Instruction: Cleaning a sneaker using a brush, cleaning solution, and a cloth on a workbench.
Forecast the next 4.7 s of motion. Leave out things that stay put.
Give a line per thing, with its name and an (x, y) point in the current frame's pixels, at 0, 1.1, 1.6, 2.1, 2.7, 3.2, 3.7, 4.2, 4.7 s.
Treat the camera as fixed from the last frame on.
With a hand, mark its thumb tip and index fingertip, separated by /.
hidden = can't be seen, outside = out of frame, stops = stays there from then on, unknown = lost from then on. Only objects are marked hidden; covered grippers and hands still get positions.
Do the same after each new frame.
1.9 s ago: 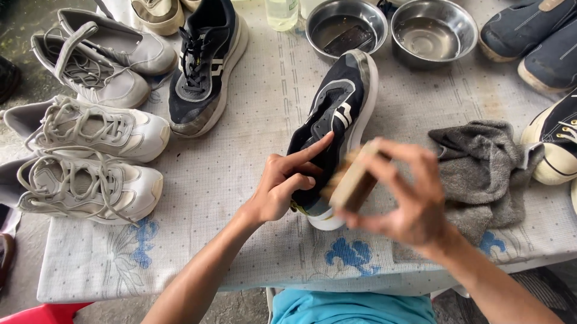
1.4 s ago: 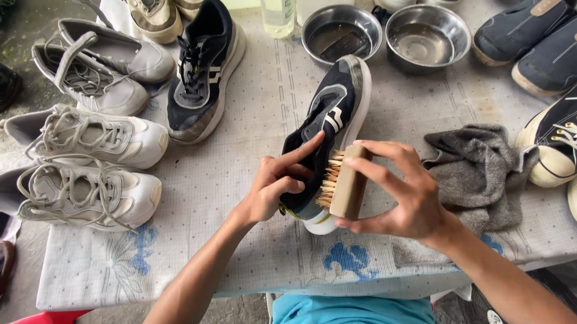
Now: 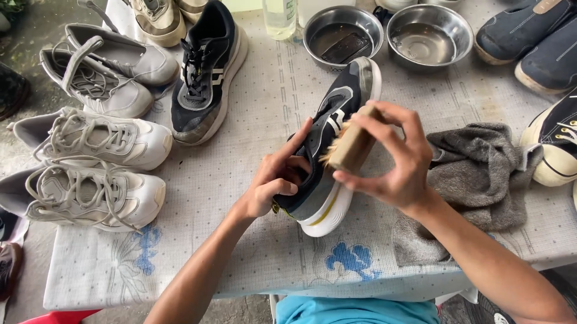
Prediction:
wooden scrub brush: (352, 144) (360, 144) (351, 156) (349, 172) (349, 173) (354, 153) (346, 178) (349, 160) (344, 168)
right hand: (335, 180)/(359, 126) (342, 175)/(372, 128) (341, 187)/(360, 135) (345, 207)/(355, 150) (343, 216)/(357, 158) (342, 192)/(365, 139) (338, 208)/(354, 154) (335, 205)/(353, 146) (337, 207)/(353, 149)

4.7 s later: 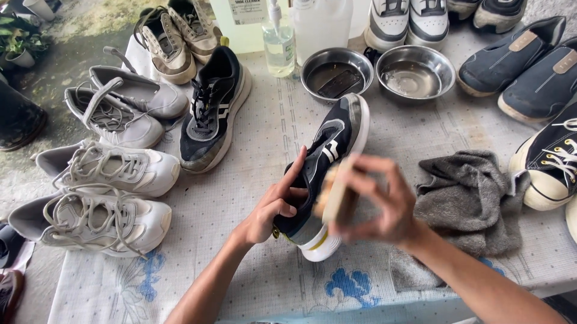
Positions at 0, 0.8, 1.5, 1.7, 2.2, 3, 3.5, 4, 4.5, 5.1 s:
wooden scrub brush: (339, 195) (335, 200) (343, 184) (343, 188) (342, 212) (344, 200) (349, 185) (342, 202) (344, 192) (349, 193)
left hand: (290, 216)/(305, 151) (288, 215)/(302, 152) (290, 215)/(303, 151) (290, 216)/(304, 152) (289, 213)/(305, 147) (291, 219)/(306, 151) (290, 217)/(303, 152) (289, 217)/(304, 151) (290, 216)/(305, 150) (294, 217)/(320, 152)
right hand: (333, 233)/(347, 178) (330, 229)/(341, 174) (334, 229)/(340, 173) (334, 227)/(344, 171) (335, 237)/(344, 182) (337, 234)/(343, 180) (337, 220)/(347, 171) (334, 232)/(342, 180) stops

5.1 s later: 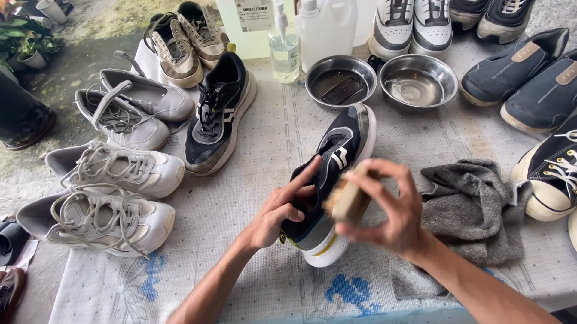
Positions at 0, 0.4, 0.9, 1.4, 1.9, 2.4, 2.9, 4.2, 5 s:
wooden scrub brush: (350, 198) (337, 231) (360, 181) (353, 193) (351, 193) (353, 209) (355, 206) (357, 188) (351, 188)
left hand: (295, 220)/(321, 157) (297, 217)/(328, 168) (298, 219)/(323, 161) (299, 220)/(319, 163) (298, 219)/(318, 160) (300, 219)/(319, 166) (301, 221)/(320, 168) (302, 221)/(322, 165) (304, 218)/(323, 159)
right hand: (336, 238)/(351, 183) (328, 264)/(337, 206) (339, 219)/(357, 172) (344, 226)/(356, 177) (341, 218)/(355, 171) (345, 237)/(354, 185) (347, 233)/(356, 184) (348, 227)/(355, 179) (342, 229)/(352, 173)

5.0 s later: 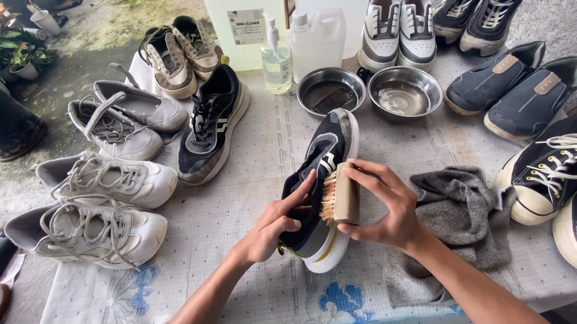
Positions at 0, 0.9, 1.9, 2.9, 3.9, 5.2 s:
wooden scrub brush: (343, 194) (343, 204) (345, 218) (323, 257) (310, 269) (353, 198)
right hand: (335, 235)/(343, 180) (346, 237)/(344, 179) (350, 249)/(338, 187) (312, 283)/(323, 234) (301, 302)/(315, 260) (335, 231)/(349, 192)

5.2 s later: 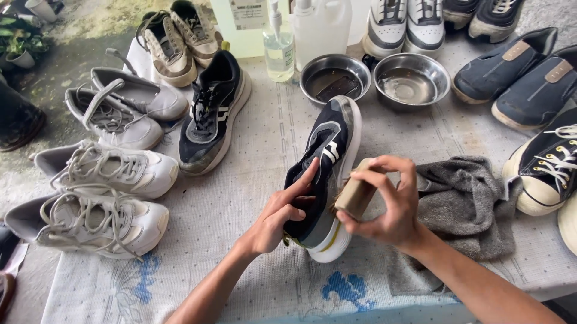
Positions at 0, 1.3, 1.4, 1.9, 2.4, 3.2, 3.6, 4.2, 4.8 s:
wooden scrub brush: (356, 191) (350, 197) (344, 217) (347, 194) (343, 190) (340, 215) (345, 196) (350, 202) (349, 187)
right hand: (337, 224)/(352, 185) (339, 235)/(351, 186) (337, 243)/(347, 194) (339, 232)/(350, 184) (337, 231)/(349, 179) (332, 245)/(338, 186) (337, 236)/(350, 180) (338, 237)/(350, 179) (339, 223)/(351, 169)

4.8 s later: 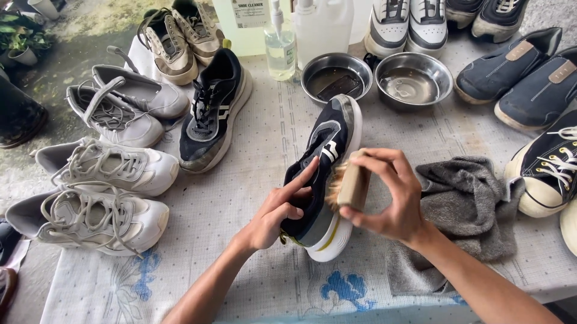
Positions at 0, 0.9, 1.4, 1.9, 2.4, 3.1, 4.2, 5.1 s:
wooden scrub brush: (350, 185) (335, 238) (350, 194) (344, 210) (321, 247) (347, 214) (348, 210) (351, 212)
right hand: (339, 221)/(352, 167) (326, 269)/(342, 211) (336, 229)/(358, 177) (329, 250)/(352, 193) (310, 283)/(328, 226) (329, 255)/(349, 200) (344, 245)/(348, 189) (321, 246)/(357, 200)

